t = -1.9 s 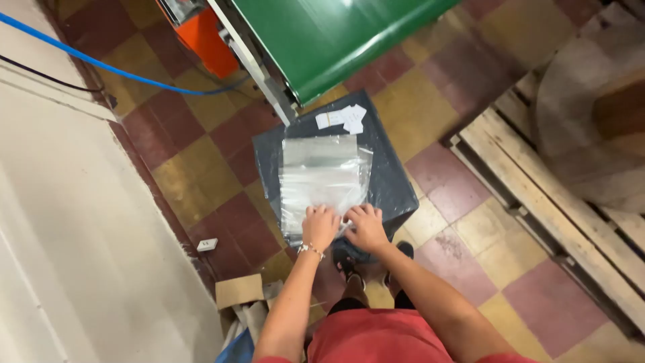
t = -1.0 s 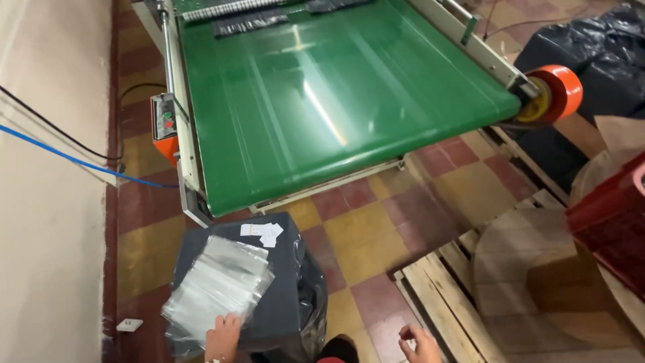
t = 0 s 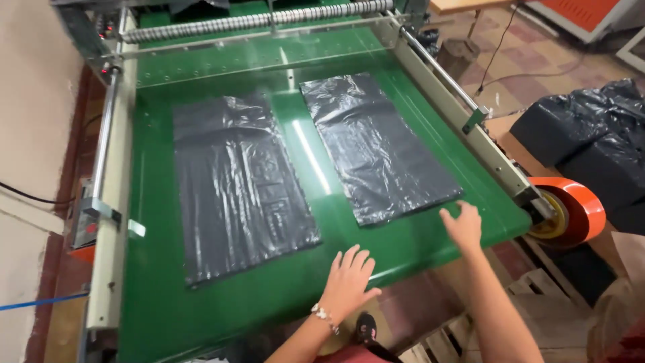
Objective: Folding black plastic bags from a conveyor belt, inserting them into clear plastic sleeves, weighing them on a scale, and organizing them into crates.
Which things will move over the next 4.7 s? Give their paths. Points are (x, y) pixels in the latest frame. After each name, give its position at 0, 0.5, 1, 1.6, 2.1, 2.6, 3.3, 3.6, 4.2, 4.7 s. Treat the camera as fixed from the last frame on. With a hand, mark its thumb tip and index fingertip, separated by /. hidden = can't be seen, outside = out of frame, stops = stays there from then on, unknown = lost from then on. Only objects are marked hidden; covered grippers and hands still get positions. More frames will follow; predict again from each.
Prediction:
black plastic bag stack: (375, 149) (377, 153) (389, 146) (388, 175) (372, 183) (374, 170) (374, 180) (378, 182) stops
left hand: (378, 294)/(370, 264) (398, 252)/(379, 225) (373, 223)/(378, 216) (350, 164)/(342, 160) (327, 156)/(312, 147) (375, 190)/(355, 167) (341, 157)/(358, 165) (318, 165)/(342, 171) (391, 189)/(381, 169) (352, 216)/(346, 188)
right hand: (442, 210)/(458, 202) (435, 200)/(447, 201) (456, 172)/(456, 156) (436, 160)/(436, 150) (400, 143)/(407, 134) (387, 190)/(391, 163) (382, 144)/(378, 134) (415, 181)/(414, 182) (362, 177)/(364, 160) (406, 173)/(415, 153)

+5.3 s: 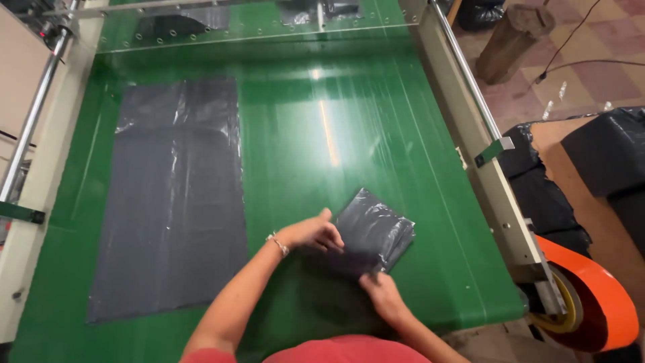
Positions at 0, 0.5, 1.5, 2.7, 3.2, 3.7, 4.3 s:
black plastic bag stack: (368, 237) (383, 233) stops
black plastic bag stack: (173, 197) (173, 197) (183, 206) (223, 228) (247, 204) (244, 202) (227, 222)
left hand: (327, 223)/(339, 244) (329, 237)/(316, 228) (225, 293)/(228, 274) (136, 242)/(136, 231) (171, 173)/(162, 169) (211, 191)/(216, 190) (125, 205)/(177, 204)
right hand: (362, 275)/(354, 268) (416, 257)/(421, 254) (251, 255)/(210, 248) (285, 231)/(280, 210) (272, 162)/(280, 155) (259, 147)/(263, 139) (262, 218)/(256, 222)

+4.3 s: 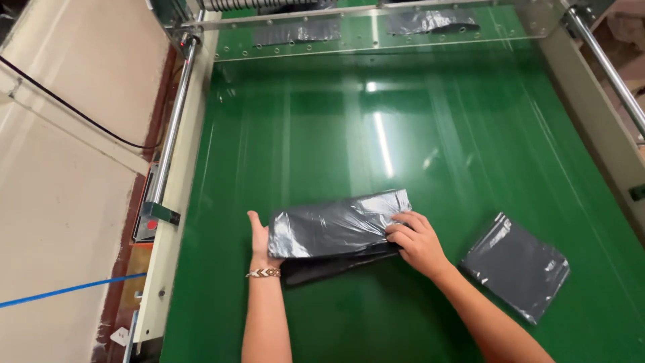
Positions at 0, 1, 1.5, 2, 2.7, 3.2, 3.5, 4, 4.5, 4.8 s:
black plastic bag stack: (515, 266) (515, 266) (515, 266) (515, 266) (515, 266) (507, 270) (533, 286) (395, 302) stops
black plastic bag stack: (339, 234) (347, 243) (354, 244) (373, 278) (471, 290) (520, 268) (546, 287) (393, 308) (392, 312) (388, 316)
left hand: (252, 211)/(293, 212) (342, 252)/(309, 222) (316, 282)/(315, 287) (339, 271)/(335, 272) (445, 278)/(436, 261) (498, 239)/(468, 228) (541, 258)/(518, 238) outside outside outside
right hand: (394, 236)/(389, 240) (351, 237)/(358, 203) (332, 305)/(326, 263) (392, 283)/(384, 283) (468, 294)/(484, 259) (524, 268)/(537, 260) (548, 278)/(572, 225) (396, 282)/(394, 274) (407, 295)/(410, 277) (402, 300)/(404, 283)

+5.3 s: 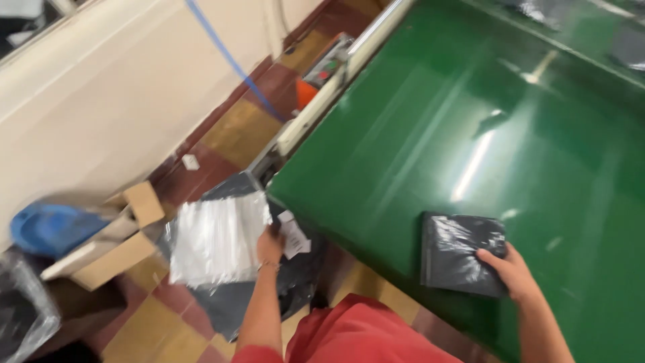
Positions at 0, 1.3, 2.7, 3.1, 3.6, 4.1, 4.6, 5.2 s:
black plastic bag stack: (462, 256) (449, 253) (472, 255) (469, 253) (455, 266) (519, 321) (492, 284) (467, 251)
black plastic bag stack: (464, 253) (455, 252) (469, 252) (467, 251) (458, 265) (531, 321) (506, 284) (477, 248)
white paper label: (286, 230) (300, 220) (477, 248) (476, 253) (464, 258) (542, 317) (523, 283) (484, 244)
clear plastic sleeve: hidden hidden (223, 237) (218, 242) (186, 190) (448, 211) (456, 232) (456, 232)
clear plastic sleeve: hidden hidden hidden (221, 242) (138, 221) (372, 192) (400, 206) (388, 200)
left hand: (282, 233)/(277, 226) (300, 224)/(295, 229) (263, 240)/(259, 242) (230, 245)/(233, 244) (203, 192)/(209, 199) (486, 239)/(480, 240) (424, 202)/(394, 177) (362, 173)/(357, 170)
right hand: (479, 251)/(483, 242) (463, 250)/(475, 241) (480, 251)/(493, 250) (482, 259)/(489, 250) (475, 263)/(482, 256) (557, 320)/(560, 311) (530, 284)/(531, 276) (494, 247)/(506, 238)

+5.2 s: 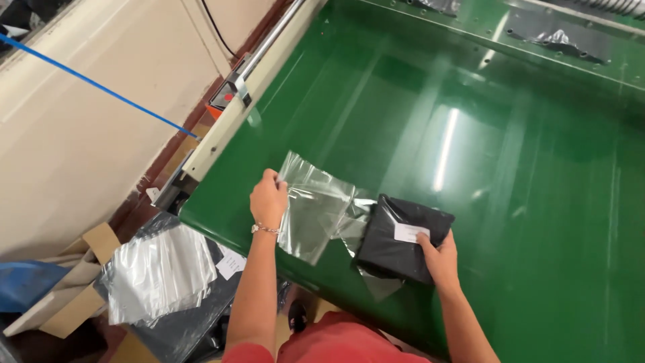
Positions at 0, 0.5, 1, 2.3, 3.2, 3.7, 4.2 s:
black plastic bag stack: (403, 242) (433, 242) (450, 265) (413, 310) (404, 303) (406, 272) (400, 253)
black plastic bag stack: (405, 239) (435, 239) (450, 261) (415, 307) (405, 301) (407, 270) (400, 252)
white paper label: (411, 234) (442, 233) (462, 249) (421, 301) (414, 271) (411, 255) (400, 234)
clear plastic sleeve: (361, 237) (361, 237) (361, 237) (405, 220) (412, 224) (411, 210) (401, 213)
clear plastic sleeve: (314, 207) (199, 239) (163, 276) hidden hidden hidden hidden
left hand: (283, 185)/(279, 182) (153, 242)/(153, 250) (150, 286)/(134, 292) (418, 272)/(415, 251) (439, 258)/(441, 267) (375, 256)/(378, 255) (378, 259)/(379, 256)
right hand: (419, 235)/(431, 225) (448, 234)/(460, 233) (476, 256)/(467, 258) (431, 304)/(440, 290) (415, 277)/(417, 276) (429, 257)/(424, 246) (409, 272)/(409, 258)

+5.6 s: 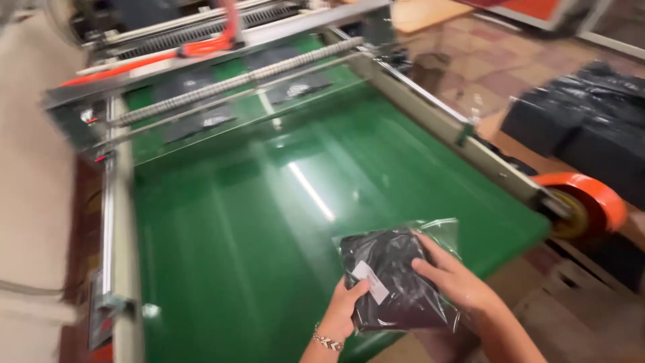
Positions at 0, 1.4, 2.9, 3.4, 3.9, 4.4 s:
black plastic bag stack: (395, 282) outside hidden hidden hidden hidden
black plastic bag stack: (395, 279) outside hidden hidden hidden hidden
white paper label: (370, 281) outside hidden hidden hidden hidden
clear plastic sleeve: (401, 274) outside hidden hidden hidden hidden
left hand: (368, 280)/(366, 272) outside outside (513, 333)/(495, 308) outside outside
right hand: (416, 260)/(408, 232) outside outside unknown

